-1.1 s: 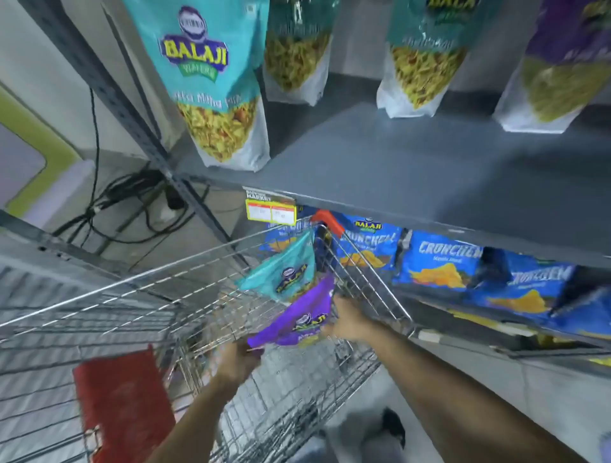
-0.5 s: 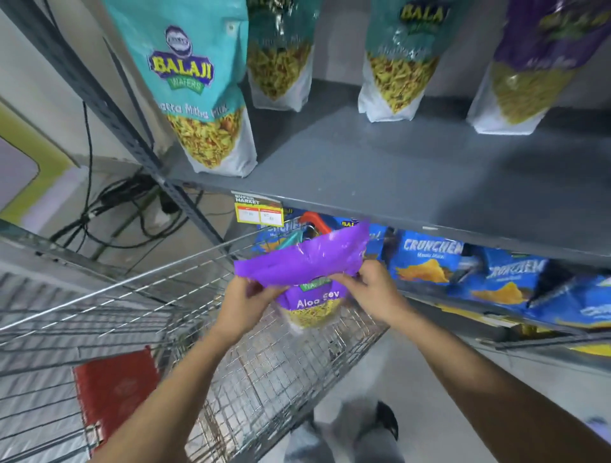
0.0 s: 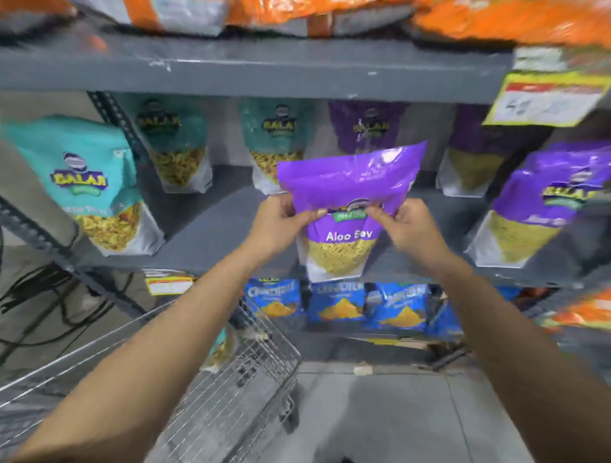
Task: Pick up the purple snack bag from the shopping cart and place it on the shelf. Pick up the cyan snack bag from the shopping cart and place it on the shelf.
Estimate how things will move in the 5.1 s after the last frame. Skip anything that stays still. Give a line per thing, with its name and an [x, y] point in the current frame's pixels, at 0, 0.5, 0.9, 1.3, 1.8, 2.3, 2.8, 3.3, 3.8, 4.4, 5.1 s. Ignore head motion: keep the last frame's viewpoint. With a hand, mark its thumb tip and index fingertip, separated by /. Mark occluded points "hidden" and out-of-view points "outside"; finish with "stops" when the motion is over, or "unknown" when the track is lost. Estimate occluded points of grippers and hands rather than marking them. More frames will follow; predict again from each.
purple Aloo Sev snack bag: [346, 210] [402, 180] [405, 175] stops
cyan Balaji snack bag: [220, 348] [220, 348] [220, 348] [180, 335] [184, 340] [151, 268] [236, 181] [243, 167] [255, 172] [238, 187] [235, 187]
left hand: [323, 217]/[320, 212] [389, 175]/[379, 175] [281, 252]/[283, 248] [170, 399]/[160, 408] [179, 354]/[174, 356] [159, 266]/[157, 255] [227, 173]/[227, 163] [219, 131]/[215, 131] [247, 229]/[248, 209] [231, 244]/[230, 224] [312, 246]/[307, 238]
right hand: [362, 203]/[371, 217] [420, 177]/[421, 176] [345, 230]/[363, 215] [222, 347]/[221, 342] [208, 330]/[213, 324] [207, 249]/[207, 243] [269, 167]/[272, 167] [296, 133]/[300, 136] [260, 241]/[278, 214] [245, 255]/[266, 223] [367, 256]/[378, 248]

